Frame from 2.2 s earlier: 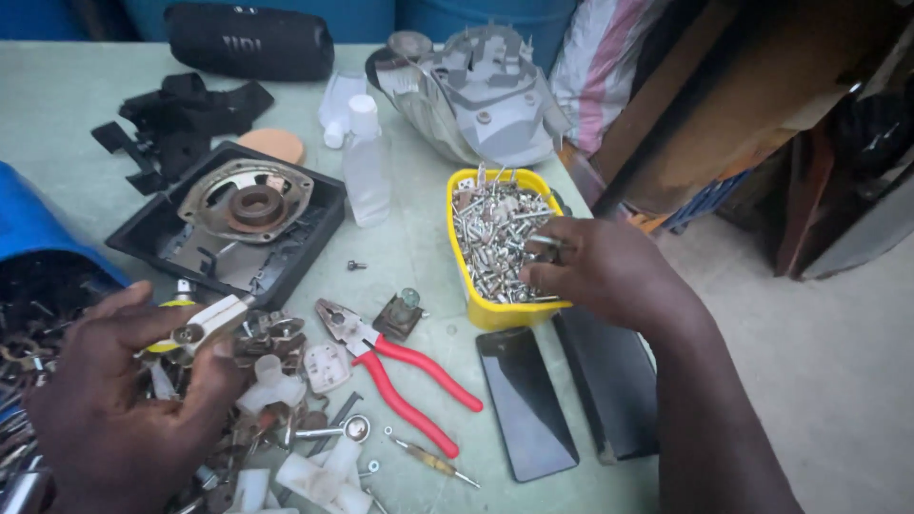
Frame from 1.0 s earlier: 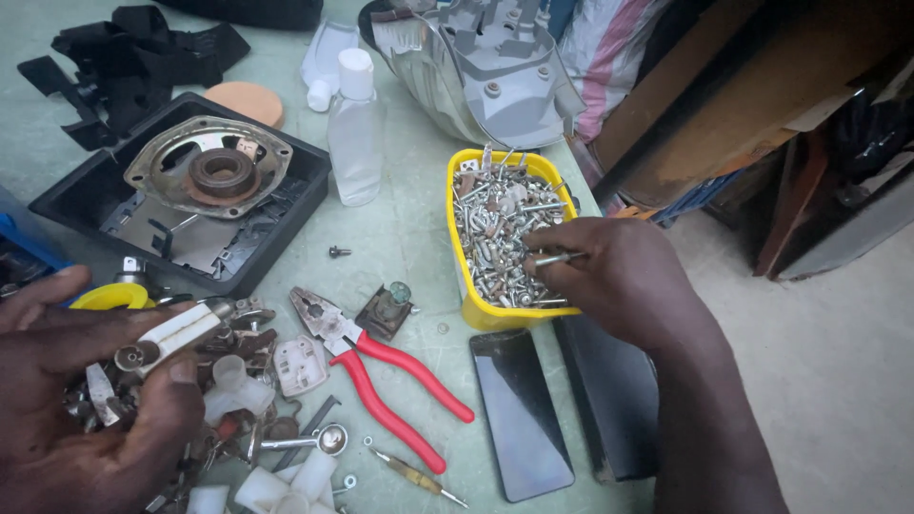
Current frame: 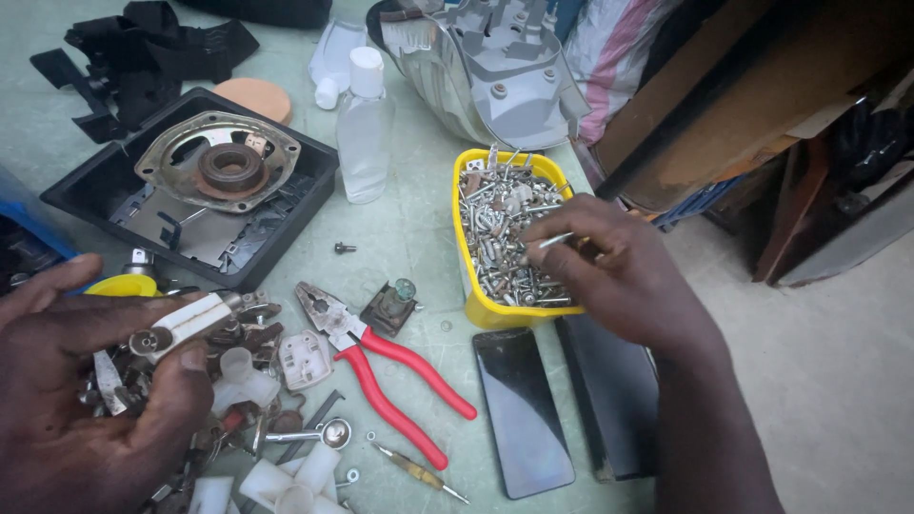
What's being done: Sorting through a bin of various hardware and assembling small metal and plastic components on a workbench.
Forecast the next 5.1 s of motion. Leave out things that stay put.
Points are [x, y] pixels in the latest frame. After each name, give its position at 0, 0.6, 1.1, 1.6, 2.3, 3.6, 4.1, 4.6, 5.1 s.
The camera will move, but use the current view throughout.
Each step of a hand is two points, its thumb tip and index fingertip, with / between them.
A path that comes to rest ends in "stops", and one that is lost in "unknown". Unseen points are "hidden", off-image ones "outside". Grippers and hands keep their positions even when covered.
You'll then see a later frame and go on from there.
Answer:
white coaxial splitter: [190, 321] [187, 325] [186, 325] [187, 321] [185, 321] [215, 310] [215, 299] [175, 297] [168, 320]
black smartphone: [521, 413] [521, 413] [521, 413] [521, 413] [521, 413] [521, 413] [499, 379] [560, 402] [589, 364]
long silver screw: [554, 240] [542, 211] hidden hidden hidden hidden hidden hidden hidden
left hand: [189, 356]/[200, 294] [193, 354]/[198, 299] [190, 355]/[200, 298] [195, 355]/[202, 299] [194, 354]/[197, 296] [206, 343]/[186, 294] [211, 339]/[201, 290] [190, 340]/[156, 301] [160, 341]/[136, 318]
right hand: [535, 250]/[526, 239] [562, 233]/[553, 229] [522, 265]/[516, 251] [520, 255]/[521, 251] [515, 244]/[514, 235] [546, 257]/[568, 251] [482, 432]/[528, 384] [545, 448]/[591, 403] [541, 396]/[621, 349]

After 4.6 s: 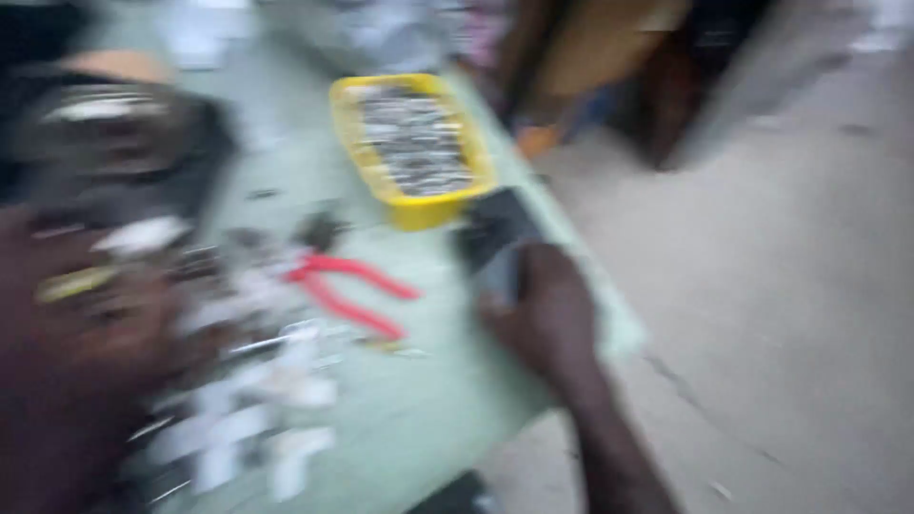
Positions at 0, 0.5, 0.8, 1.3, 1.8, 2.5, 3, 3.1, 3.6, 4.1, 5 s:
white coaxial splitter: [143, 236] [156, 242] [154, 239] [160, 243] [160, 240] [161, 240] [150, 243] [147, 239] [23, 360] [328, 457] [489, 316]
black smartphone: [493, 264] [508, 232] [510, 227] [498, 195] [513, 207] stops
yellow tub of screws: [411, 147] [411, 147] [411, 147] [411, 147] [415, 137] [401, 159] [390, 215] [389, 215] [396, 220] stops
left hand: [168, 271]/[128, 240] [146, 264]/[121, 242] [147, 259]/[111, 244] [153, 263]/[124, 247] [155, 255]/[124, 240] [161, 254]/[132, 240] [152, 261]/[119, 239] [144, 260]/[114, 237] [40, 395]/outside [296, 502]/[284, 465] outside/[130, 485]
right hand: [490, 302]/[518, 262] [479, 267]/[533, 217] [489, 264]/[533, 211] [474, 227]/[519, 175] [386, 197]/[394, 184] [381, 235]/[389, 231] [401, 300]/[410, 294] [399, 299]/[411, 294] [387, 358]/[383, 345] [335, 478]/[316, 436] [523, 303]/[528, 287]

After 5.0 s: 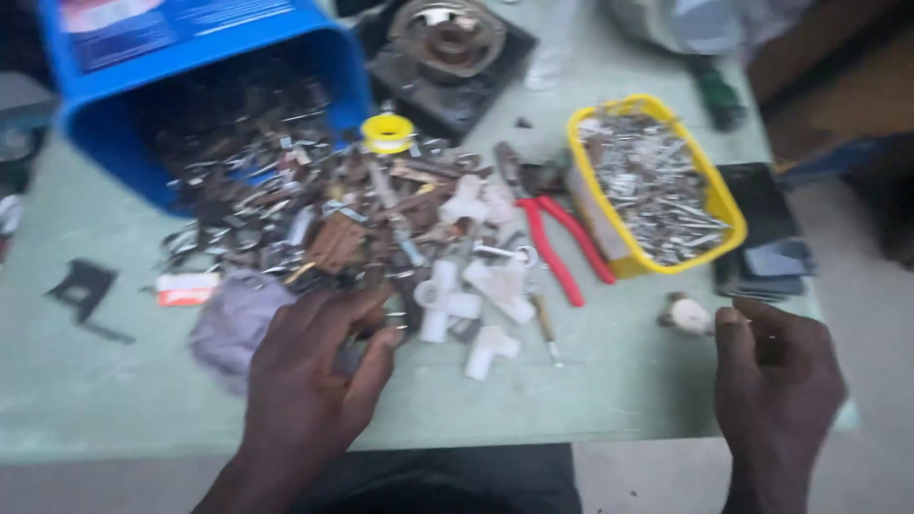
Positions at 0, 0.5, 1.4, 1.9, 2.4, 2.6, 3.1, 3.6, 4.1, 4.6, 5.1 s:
white plastic cross connector: [444, 301] [437, 294] [459, 372] [460, 350] [469, 342] hidden hidden hidden [436, 387] stops
white plastic multi-way connector: [503, 287] [512, 271] [581, 338] [493, 303] stops
left hand: [390, 335]/[387, 298] [419, 307]/[421, 278] [465, 382]/[463, 354] [467, 380]/[479, 332] [475, 382]/[486, 351] [472, 381]/[483, 354] [536, 323]/[530, 306] [541, 285]/[540, 276] [524, 268]/[520, 277] [531, 264]/[523, 281] [584, 255]/[576, 251]
right hand: [734, 316]/[745, 303] [522, 287]/[530, 255] [579, 339]/[587, 325] [578, 294]/[568, 271] [529, 298]/[522, 281] [536, 292]/[527, 293] [575, 294]/[561, 279] [546, 298]/[547, 293] [697, 199]/[699, 187] [554, 278]/[542, 272] [554, 274]/[558, 284]

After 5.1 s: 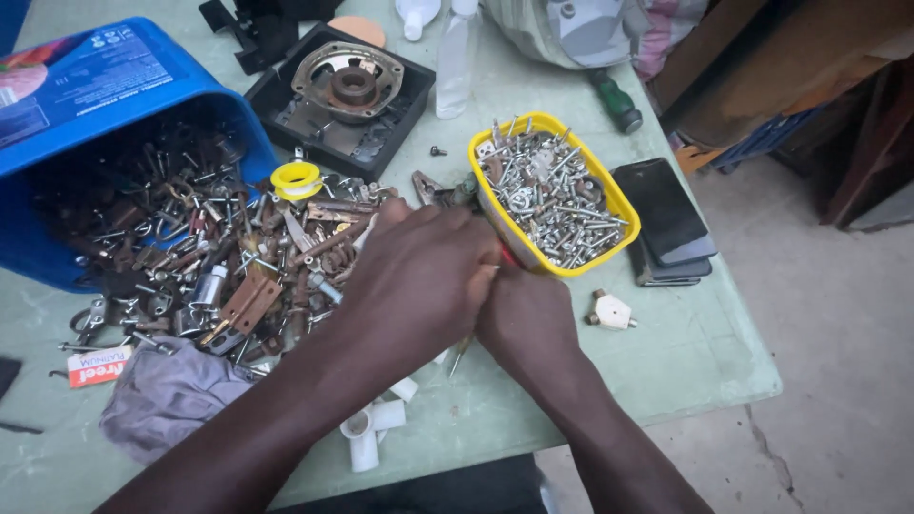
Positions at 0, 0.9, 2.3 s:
lavender cloth: [169, 395] [169, 395] [9, 417]
left hand: [491, 274]/[484, 271] [252, 338]/[261, 288] [27, 415]/[13, 375]
right hand: [482, 294]/[490, 303] [507, 280]/[496, 270] [289, 360]/[283, 345]

